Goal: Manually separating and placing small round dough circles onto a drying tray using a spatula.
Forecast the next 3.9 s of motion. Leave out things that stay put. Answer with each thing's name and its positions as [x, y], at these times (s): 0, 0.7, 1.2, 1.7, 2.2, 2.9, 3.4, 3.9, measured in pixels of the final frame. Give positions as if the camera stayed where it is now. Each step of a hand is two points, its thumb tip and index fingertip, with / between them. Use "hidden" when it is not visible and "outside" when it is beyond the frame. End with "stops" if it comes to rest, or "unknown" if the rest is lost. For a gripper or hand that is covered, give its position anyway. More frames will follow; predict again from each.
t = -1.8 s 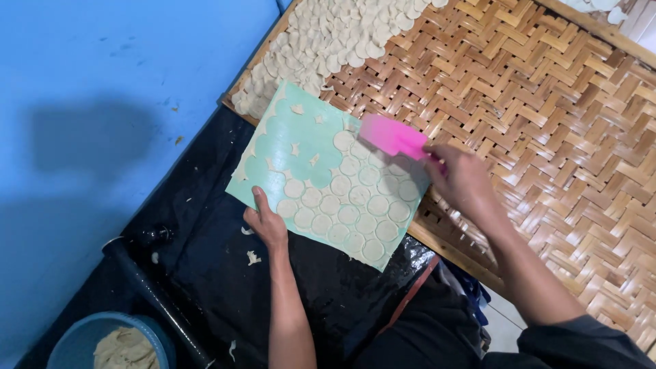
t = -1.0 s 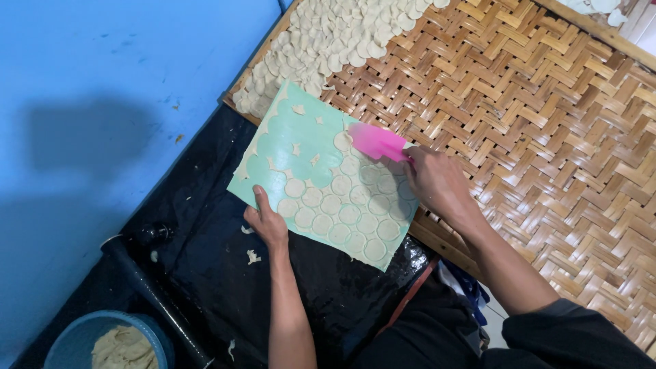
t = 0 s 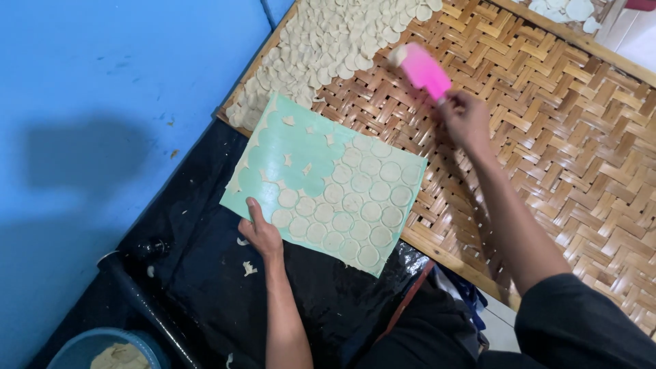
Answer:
pink spatula: [426, 72] [467, 5] [462, 8] [382, 160] [381, 170] [373, 173] [402, 118] outside
round dough circle: [342, 173] [342, 173] [342, 173] [342, 173] [342, 173] [341, 168] [371, 106] hidden
left hand: [249, 200]/[261, 193] [249, 197]/[264, 192] [248, 199]/[262, 191] [252, 197]/[269, 220] [251, 200]/[272, 213] [250, 200]/[269, 196] [250, 201]/[269, 200] [251, 197]/[270, 202]
right hand: [442, 101]/[443, 97] [475, 22]/[481, 16] [479, 35]/[480, 27] [410, 183]/[411, 172] [407, 192]/[409, 182] [401, 191]/[400, 185] [427, 145]/[427, 140] [485, 21]/[492, 17]

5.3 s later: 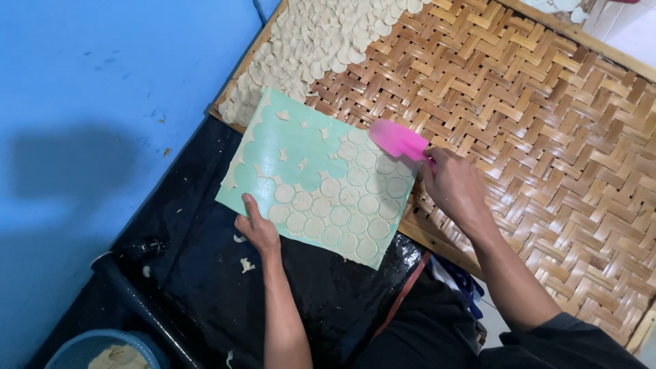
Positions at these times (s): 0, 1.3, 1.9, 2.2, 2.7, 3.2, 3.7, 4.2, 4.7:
pink spatula: [402, 141] [449, 49] [477, 7] [486, 6] [408, 123] [422, 156] [414, 154] [410, 131] [468, 7]
round dough circle: [358, 136] [425, 31] hidden hidden hidden hidden hidden hidden hidden
round dough circle: [375, 145] [375, 145] [375, 145] [375, 145] [375, 145] [375, 145] [375, 145] [381, 116] outside
left hand: [245, 197]/[260, 190] [245, 195]/[265, 211] [243, 196]/[264, 211] [245, 197]/[265, 197] [245, 197]/[262, 194] [246, 200]/[260, 193] [245, 199]/[264, 196] [244, 196]/[268, 208] [244, 195]/[264, 202]
right hand: [423, 164]/[429, 156] [461, 82]/[457, 85] [479, 13]/[484, 13] [496, 18]/[496, 7] [436, 145]/[435, 136] [441, 177]/[445, 171] [432, 173]/[440, 176] [429, 160]/[435, 152] [474, 35]/[482, 30]

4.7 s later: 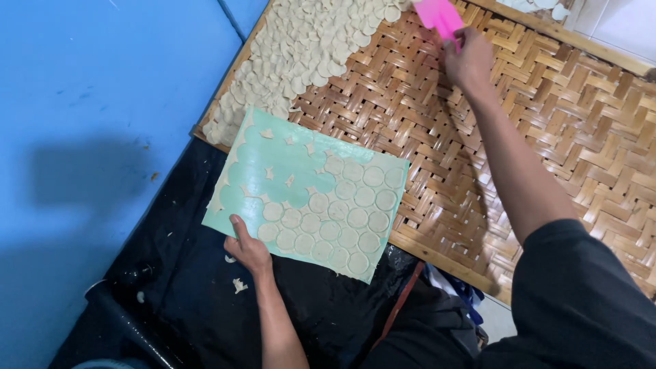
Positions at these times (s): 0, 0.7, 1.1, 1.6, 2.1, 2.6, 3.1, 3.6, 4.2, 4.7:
green plastic sheet: [308, 194] [308, 194] [306, 193] [306, 198] [306, 198] [308, 197] [307, 195] [309, 197] [302, 195] [286, 187]
pink spatula: [441, 16] [439, 6] [394, 96] [376, 171] [368, 172] [364, 172] [398, 104] [434, 20] [424, 48] [389, 155]
round dough circle: [334, 165] [334, 165] [334, 165] [334, 165] [334, 165] [333, 162] [370, 90] [407, 8] hidden hidden
left hand: [233, 217]/[255, 221] [235, 217]/[259, 230] [232, 217]/[256, 220] [232, 221]/[252, 216] [233, 222]/[254, 215] [234, 222]/[253, 213] [233, 220]/[251, 213] [235, 220]/[261, 227] [227, 222]/[241, 210] [218, 228]/[236, 214]
right hand: [449, 42]/[457, 38] [457, 31]/[458, 13] [424, 122]/[423, 111] [403, 192]/[403, 180] [393, 191]/[393, 183] [392, 189]/[388, 186] [423, 131]/[420, 127] [443, 42]/[450, 40] [444, 78]/[445, 70] [412, 178]/[417, 168]

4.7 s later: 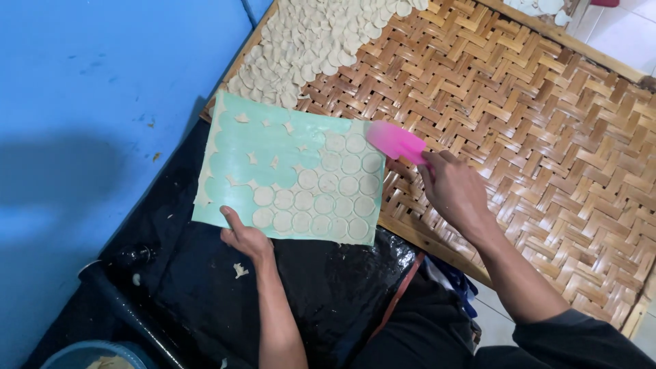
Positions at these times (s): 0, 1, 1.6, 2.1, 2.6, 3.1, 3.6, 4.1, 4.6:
green plastic sheet: [292, 171] [293, 174] [296, 172] [297, 172] [298, 171] [298, 173] [302, 177] [371, 181] [374, 176]
pink spatula: [399, 142] [385, 151] [430, 42] [443, 20] [447, 25] [446, 14] [443, 76] [432, 219] [458, 229]
round dough circle: [356, 144] [351, 143] [407, 24] [417, 6] [423, 6] [424, 11] [424, 11] [424, 11] hidden
left hand: [222, 208]/[240, 196] [223, 212]/[238, 196] [227, 207]/[241, 194] [227, 206]/[241, 192] [229, 206]/[244, 192] [228, 207]/[242, 194] [236, 202]/[247, 191] [319, 225]/[320, 204] [396, 280]/[397, 268]
right hand: [420, 166]/[426, 157] [414, 171]/[415, 159] [442, 71]/[447, 64] [453, 47]/[459, 39] [457, 58]/[464, 48] [461, 38]/[467, 30] [451, 120]/[462, 103] [404, 250]/[408, 256] [400, 268]/[405, 240]

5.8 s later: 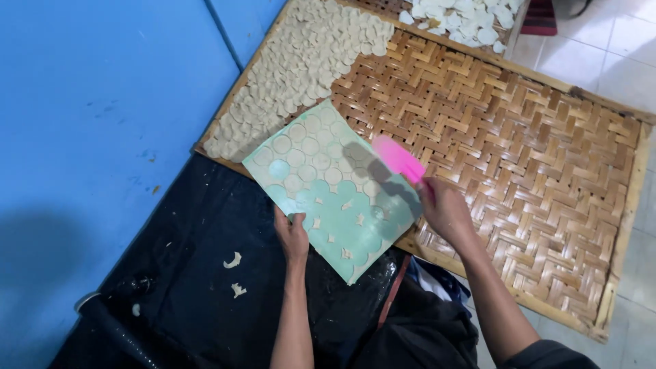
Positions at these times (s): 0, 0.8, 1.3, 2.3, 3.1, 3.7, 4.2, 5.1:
pink spatula: [401, 161] [364, 179] [359, 180] [360, 167] [371, 70] [370, 55] [355, 158] [349, 164]
round dough circle: [333, 175] [333, 175] [333, 175] [333, 159] [351, 59] [347, 50] hidden hidden
right hand: [419, 185]/[422, 188] [382, 201]/[384, 195] [381, 198]/[382, 193] [382, 190]/[382, 184] [381, 92]/[387, 89] [387, 83]/[386, 68] [377, 180]/[378, 169] [370, 184]/[371, 177]

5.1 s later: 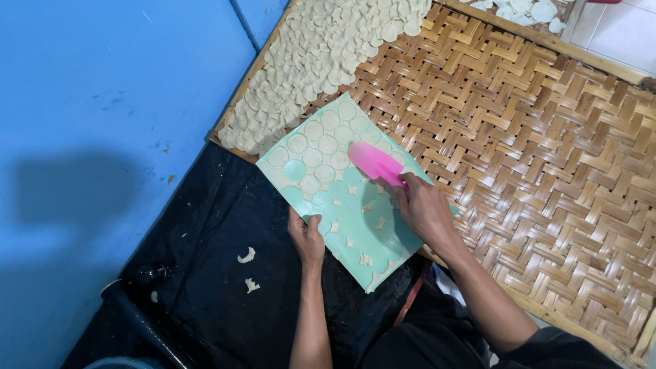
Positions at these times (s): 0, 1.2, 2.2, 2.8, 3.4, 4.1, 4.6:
pink spatula: [378, 164] [373, 164] [422, 44] [434, 44] [363, 176] stops
round dough circle: [339, 160] [342, 151] [399, 30] [401, 33] hidden hidden hidden
right hand: [399, 189]/[402, 180] [393, 190]/[391, 189] [432, 68]/[437, 65] [448, 80]/[453, 66] [386, 199]/[390, 187] stops

